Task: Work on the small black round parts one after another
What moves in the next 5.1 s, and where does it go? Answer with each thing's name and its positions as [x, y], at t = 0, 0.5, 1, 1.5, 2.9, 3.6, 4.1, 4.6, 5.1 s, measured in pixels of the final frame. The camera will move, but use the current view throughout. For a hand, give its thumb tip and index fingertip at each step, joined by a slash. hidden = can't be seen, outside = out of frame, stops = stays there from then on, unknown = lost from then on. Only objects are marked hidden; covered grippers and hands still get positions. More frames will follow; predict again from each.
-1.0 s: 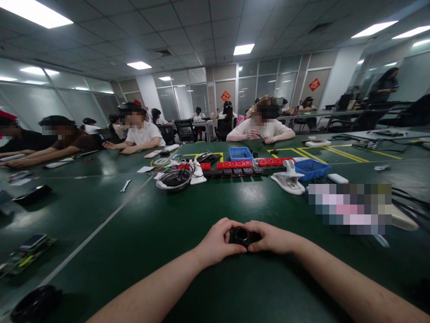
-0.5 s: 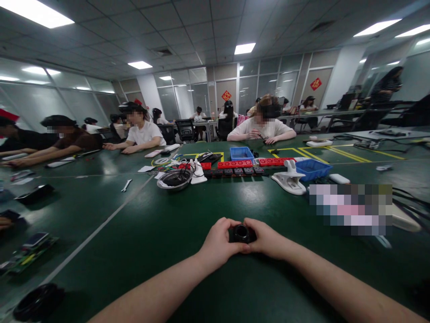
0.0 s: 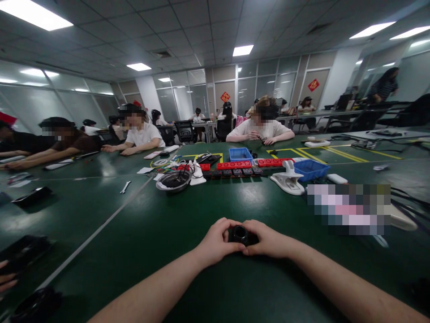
right hand: [245, 254]/[240, 237] [246, 251]/[242, 241] [237, 245]/[244, 236] [246, 252]/[240, 241] [249, 252]/[239, 240] [247, 253]/[239, 240] [243, 251]/[244, 236] [242, 256]/[237, 234] [250, 251]/[239, 240]

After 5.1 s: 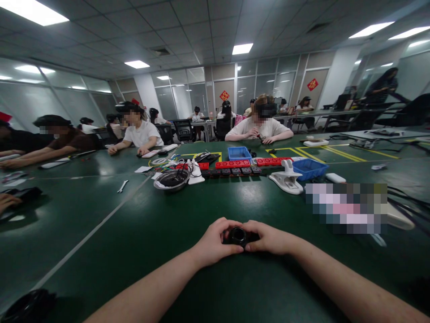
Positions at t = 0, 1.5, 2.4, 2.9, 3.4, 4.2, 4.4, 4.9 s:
small black round part: [239, 236] [238, 236] [239, 236] [235, 232] [237, 234] [234, 227] [236, 231] [237, 233]
left hand: [242, 251]/[243, 227] [242, 249]/[241, 228] [245, 252]/[240, 230] [241, 243]/[236, 225] [242, 249]/[239, 227] [240, 236]/[233, 220] [240, 242]/[236, 224] unknown
right hand: [247, 250]/[237, 240] [245, 254]/[237, 240] [244, 254]/[238, 239] [235, 247]/[235, 229] [245, 251]/[237, 238] [236, 237]/[241, 231] [235, 247]/[236, 226] [243, 249]/[237, 237]

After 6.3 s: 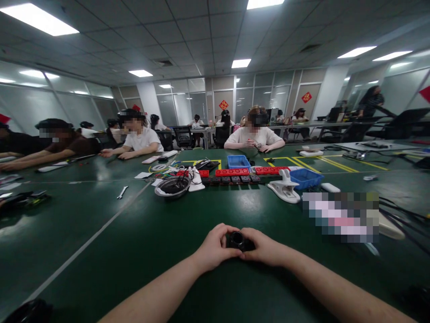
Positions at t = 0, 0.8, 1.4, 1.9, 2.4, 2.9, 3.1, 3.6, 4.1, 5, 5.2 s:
right hand: [241, 258]/[237, 245] [237, 250]/[243, 241] [244, 257]/[237, 244] [243, 254]/[238, 245] [236, 249]/[242, 243] [245, 258]/[235, 240] [246, 257]/[239, 246] [246, 259]/[241, 247] [236, 252]/[237, 237] [245, 255]/[239, 246] [242, 257]/[243, 244]

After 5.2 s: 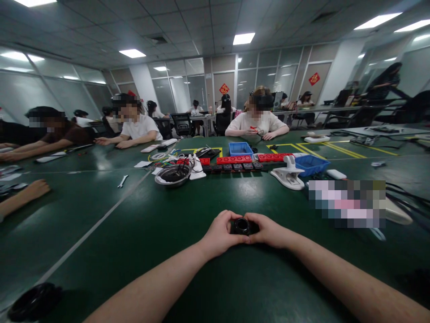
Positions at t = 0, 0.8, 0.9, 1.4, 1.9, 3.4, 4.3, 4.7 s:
left hand: [249, 241]/[241, 221] [246, 239]/[241, 220] [245, 238]/[242, 220] [246, 239]/[241, 220] [242, 233]/[237, 217] [242, 231]/[238, 217] [245, 237]/[243, 217] [247, 239]/[244, 219]
right hand: [245, 243]/[245, 230] [245, 242]/[241, 232] [245, 241]/[240, 232] [245, 240]/[242, 232] [236, 238]/[239, 224] [238, 234]/[240, 223] [244, 241]/[240, 230] [245, 242]/[241, 230]

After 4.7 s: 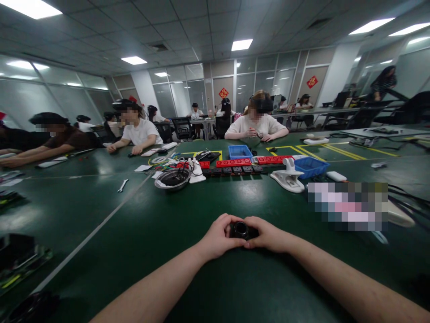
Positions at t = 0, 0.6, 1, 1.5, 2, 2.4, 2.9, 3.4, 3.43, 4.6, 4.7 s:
left hand: [247, 243]/[244, 223] [246, 243]/[243, 224] [246, 244]/[244, 224] [248, 243]/[243, 225] [245, 242]/[242, 223] [245, 242]/[243, 224] [246, 242]/[242, 223] [243, 239]/[239, 223] [244, 241]/[239, 224] [253, 251]/[249, 229] [252, 249]/[247, 228]
right hand: [245, 247]/[241, 234] [245, 246]/[239, 233] [250, 245]/[242, 236] [246, 247]/[245, 233] [242, 248]/[239, 232] [246, 244]/[242, 236] [244, 246]/[243, 235] [239, 244]/[240, 229] [239, 246]/[239, 229] [252, 254]/[243, 237] [248, 252]/[244, 234]

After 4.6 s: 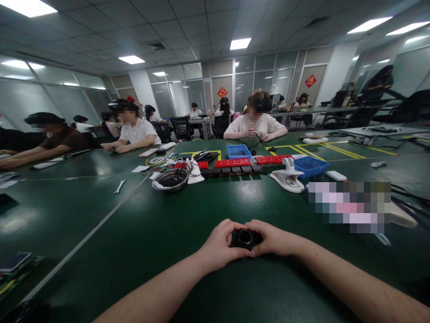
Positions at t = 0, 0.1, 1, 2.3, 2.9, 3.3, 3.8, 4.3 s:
small black round part: [245, 239] [244, 236] [240, 233] [241, 235] [241, 236] [242, 236] [238, 231] [241, 235]
left hand: [252, 255]/[248, 232] [251, 253]/[247, 231] [245, 248]/[241, 227] [246, 249]/[242, 229] [247, 252]/[244, 231] [249, 251]/[244, 230] [243, 241]/[238, 225] [247, 249]/[243, 229]
right hand: [252, 258]/[242, 240] [247, 256]/[243, 237] [247, 250]/[241, 239] [244, 255]/[239, 233] [249, 253]/[242, 241] [248, 252]/[245, 241] [238, 243]/[244, 235] [247, 251]/[242, 239]

